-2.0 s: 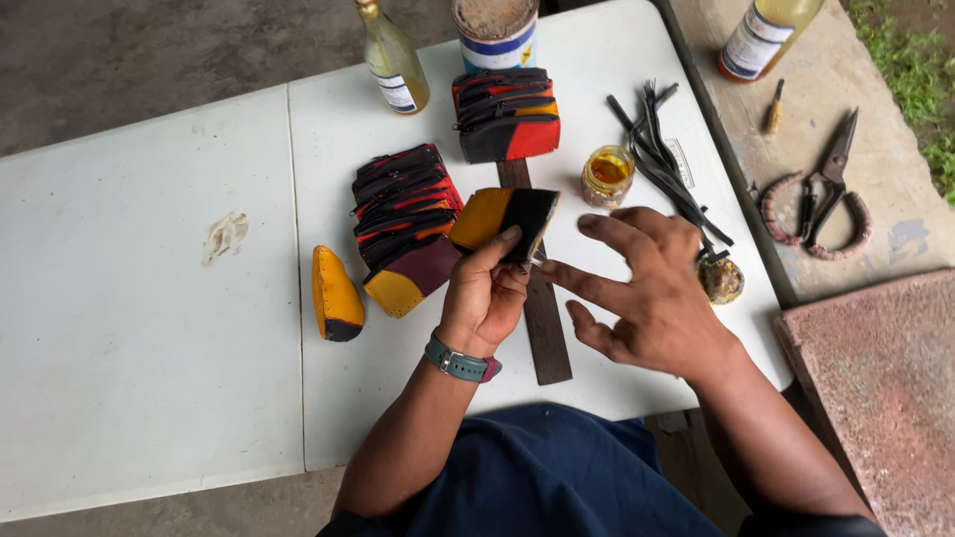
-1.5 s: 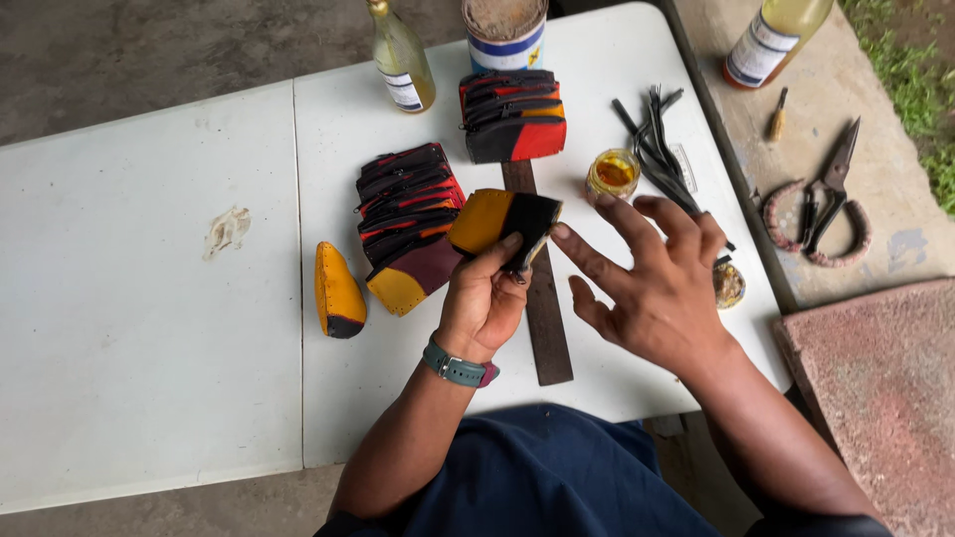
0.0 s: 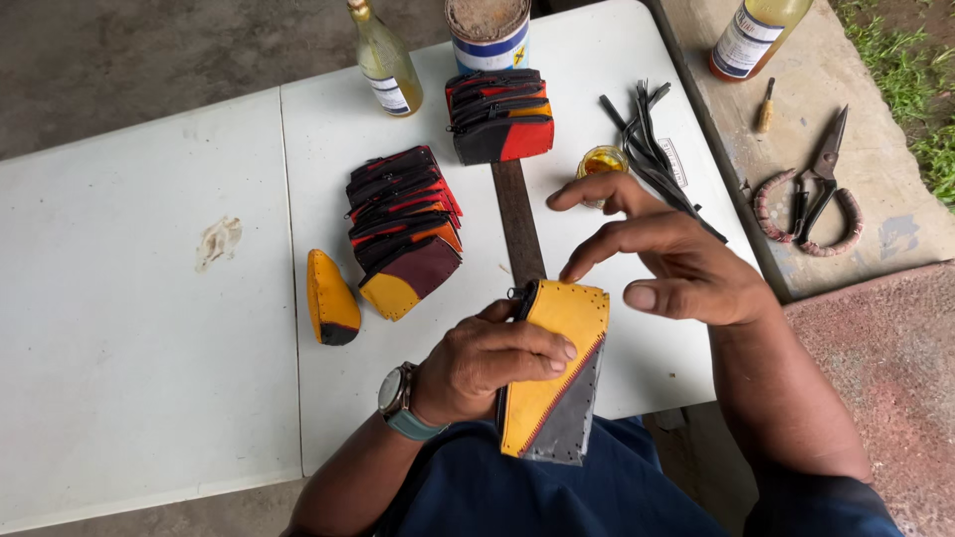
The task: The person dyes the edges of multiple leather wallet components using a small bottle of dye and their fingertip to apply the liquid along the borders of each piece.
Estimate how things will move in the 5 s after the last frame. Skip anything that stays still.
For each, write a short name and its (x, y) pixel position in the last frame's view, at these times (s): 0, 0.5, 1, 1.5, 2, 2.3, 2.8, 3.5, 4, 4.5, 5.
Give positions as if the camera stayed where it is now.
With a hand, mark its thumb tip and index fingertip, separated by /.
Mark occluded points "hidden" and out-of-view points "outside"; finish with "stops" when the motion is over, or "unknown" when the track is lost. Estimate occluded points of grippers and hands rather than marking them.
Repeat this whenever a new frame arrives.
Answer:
yellow and black leather wallet: (554, 370) (543, 371) (525, 355) (516, 337) (485, 312) (485, 296) (487, 277) (453, 236) (456, 232) (485, 257) (489, 304)
left hand: (551, 384)/(554, 370) (546, 393)/(548, 372) (535, 369)/(529, 346) (526, 348)/(521, 328) (490, 329)/(490, 322) (504, 322)/(493, 307) (518, 311)/(494, 284) (497, 263)/(460, 241) (501, 258)/(464, 236) (458, 265)/(472, 239) (476, 300)/(480, 262)
right hand: (636, 307)/(583, 280) (615, 309)/(583, 290) (629, 351)/(588, 308) (614, 410)/(585, 361) (614, 206)/(598, 180) (591, 213)/(587, 177) (578, 324)/(525, 260) (552, 349)/(533, 286) (540, 345)/(509, 299) (620, 228)/(621, 172) (604, 223)/(601, 181)

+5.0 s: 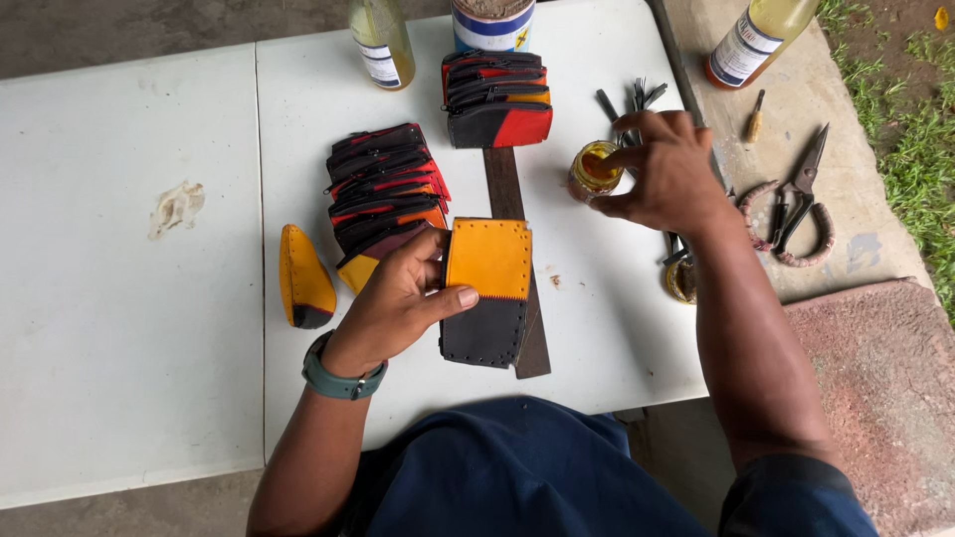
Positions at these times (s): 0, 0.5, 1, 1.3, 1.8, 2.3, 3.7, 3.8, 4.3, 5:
yellow and black leather wallet: (486, 292) (529, 341) (530, 337) (526, 328) (514, 310) (517, 309) (528, 255) (532, 257) (486, 222) (468, 206)
left hand: (474, 288)/(479, 248) (517, 331)/(545, 277) (520, 327)/(542, 279) (517, 316)/(532, 275) (502, 298)/(507, 256) (506, 297)/(508, 254) (529, 283)/(529, 261) (533, 284)/(534, 253) (496, 248)/(493, 218) (487, 228)/(477, 201)
right hand: (598, 216)/(598, 175) (635, 300)/(582, 275) (625, 299)/(586, 271) (619, 304)/(585, 272) (619, 345)/(583, 303) (601, 311)/(574, 255) (622, 275)/(588, 211) (606, 282)/(566, 216) (594, 287)/(565, 242) (615, 199)/(613, 169)

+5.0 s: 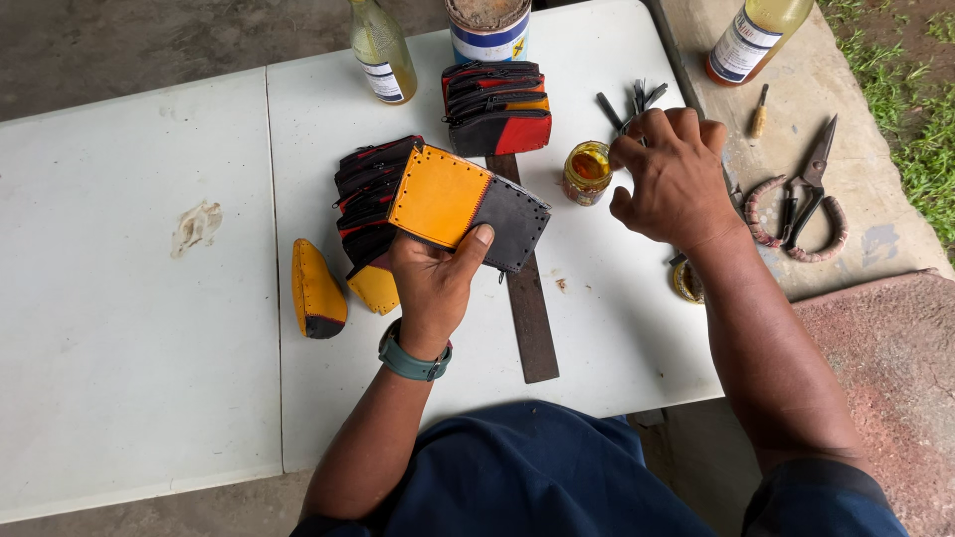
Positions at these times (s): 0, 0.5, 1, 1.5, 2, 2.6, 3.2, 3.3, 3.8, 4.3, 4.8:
yellow and black leather wallet: (469, 209) (472, 202) (473, 196) (468, 192) (484, 202) (524, 165) (517, 121) (517, 122) (513, 125) stops
small glass jar of amber dye: (586, 172) (586, 172) (586, 172) (586, 172) (586, 172) (604, 166) (600, 179) (601, 178) (598, 185) (605, 189) (605, 189)
left hand: (487, 230)/(477, 204) (491, 222)/(484, 203) (491, 219)/(483, 205) (488, 213)/(475, 197) (489, 220)/(479, 198) (511, 148)/(510, 133) (510, 102)/(510, 101) (512, 103)/(512, 100) (510, 118)/(512, 93) (441, 226)/(433, 190) (424, 250)/(443, 220)
right hand: (621, 196)/(619, 166) (602, 216)/(593, 173) (580, 270)/(553, 201) (579, 276)/(533, 236) (561, 282)/(527, 239) (576, 190)/(657, 81) (581, 205)/(646, 103) (581, 206)/(643, 105) (578, 210)/(629, 112) (624, 222)/(632, 159) (606, 239)/(619, 202)

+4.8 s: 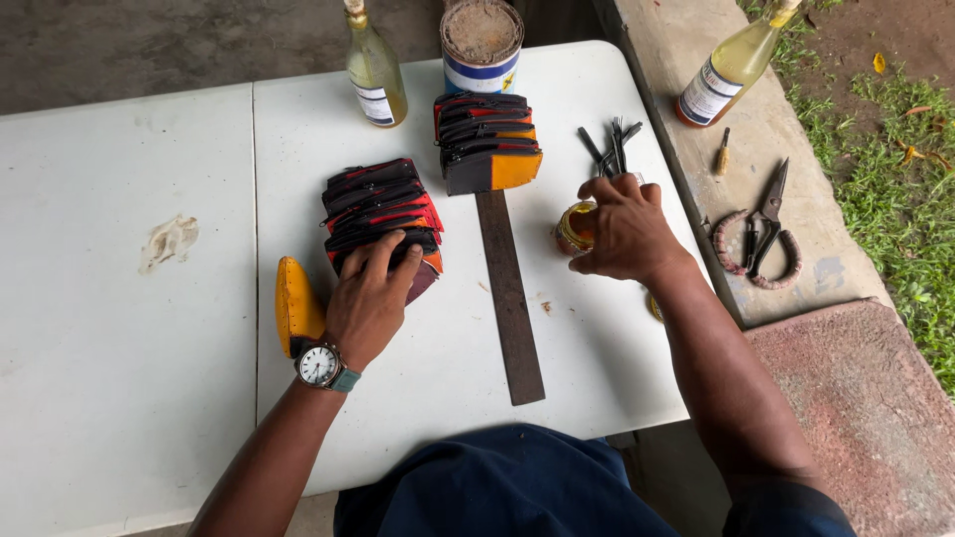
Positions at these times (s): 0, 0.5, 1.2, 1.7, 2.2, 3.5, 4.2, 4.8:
maroon and yellow leather wallet: (419, 279) (398, 280) (481, 327) (535, 310) (517, 296) (514, 344) (513, 363) (512, 342)
left hand: (395, 281)/(416, 251) (388, 280)/(402, 251) (476, 290)/(455, 265) (523, 363)/(520, 273) (508, 302)/(512, 287) (509, 335)/(517, 317) (507, 357)/(518, 335) (507, 334)/(514, 315)
right hand: (574, 271)/(585, 236) (596, 272)/(589, 229) (515, 305)/(587, 191) (549, 266)/(599, 189) (535, 278)/(586, 196) (593, 399)/(552, 340) (579, 392)/(536, 320) (566, 405)/(535, 337)

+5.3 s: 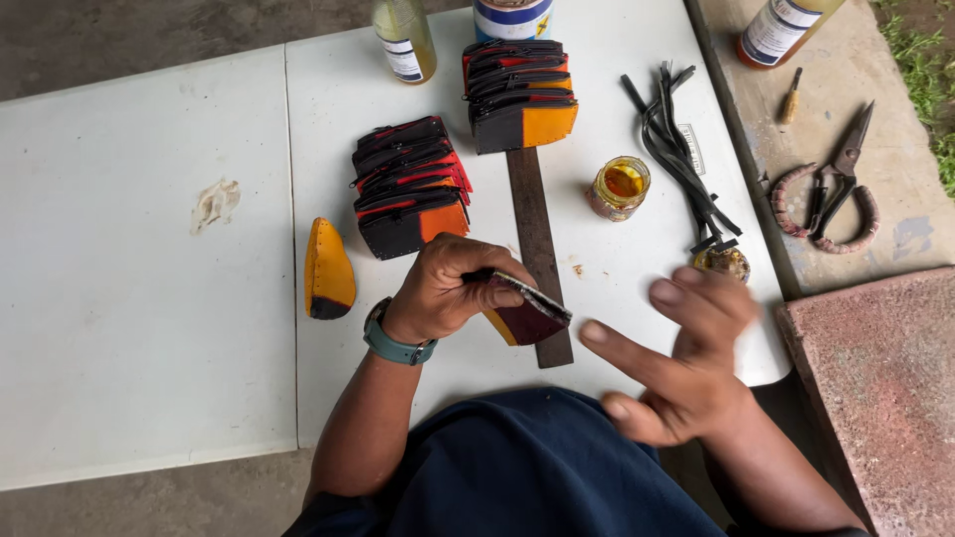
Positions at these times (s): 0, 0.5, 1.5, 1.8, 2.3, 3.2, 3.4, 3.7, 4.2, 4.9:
maroon and yellow leather wallet: (525, 310) (528, 312) (523, 325) (520, 313) (492, 265) (514, 297) (514, 292) (513, 296) (511, 276) (523, 273)
left hand: (521, 304)/(526, 286) (528, 300)/(533, 287) (527, 321)/(535, 306) (519, 301)/(524, 286) (489, 256)/(500, 229) (518, 259)/(534, 252) (511, 257)/(528, 255) (516, 253)/(533, 252) (507, 236)/(529, 231) (518, 294)/(538, 249)
right hand: (602, 397)/(586, 331) (594, 392)/(586, 328) (597, 357)/(565, 298) (590, 372)/(569, 311) (630, 227)/(625, 187) (593, 330)/(560, 247) (590, 344)/(551, 260) (573, 328)/(551, 246) (613, 275)/(609, 226) (629, 242)/(647, 199)

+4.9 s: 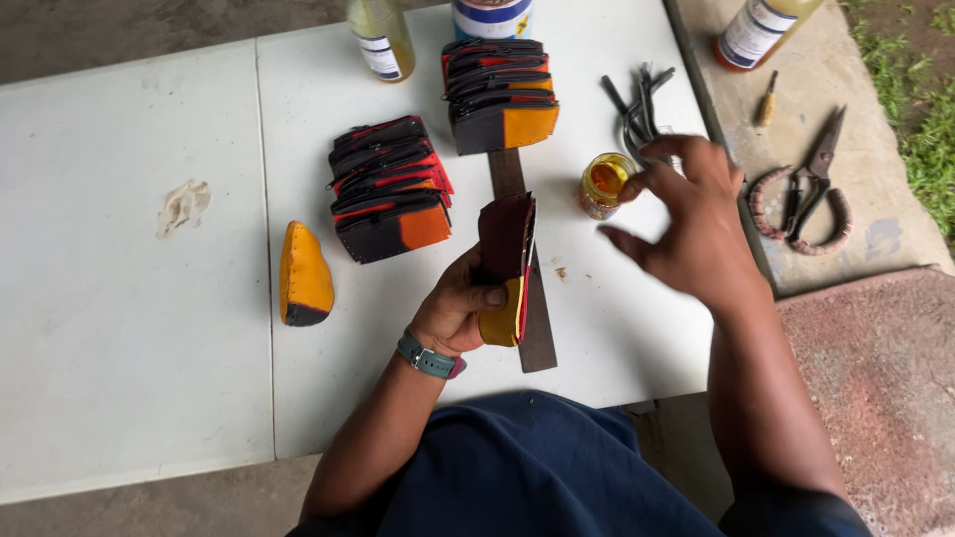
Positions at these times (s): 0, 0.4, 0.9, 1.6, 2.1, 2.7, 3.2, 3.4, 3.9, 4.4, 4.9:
maroon and yellow leather wallet: (504, 270) (510, 261) (500, 253) (486, 231) (499, 241) (511, 245) (506, 258) (513, 279) (513, 272) (510, 243) (481, 236)
left hand: (500, 293)/(519, 245) (505, 288)/(525, 244) (498, 279)/(512, 237) (485, 266)/(500, 215) (499, 277)/(512, 233) (502, 279)/(521, 230) (493, 299)/(517, 246) (496, 321)/(526, 271) (499, 304)/(528, 249) (499, 283)/(522, 231) (484, 277)/(492, 242)
right hand: (611, 236)/(628, 192) (555, 370)/(524, 288) (542, 356)/(527, 297) (607, 201)/(606, 173) (547, 304)/(532, 246) (555, 333)/(526, 276) (560, 301)/(534, 249) (577, 278)/(556, 212) (564, 340)/(533, 285) (547, 375)/(509, 328) (623, 218)/(620, 157)

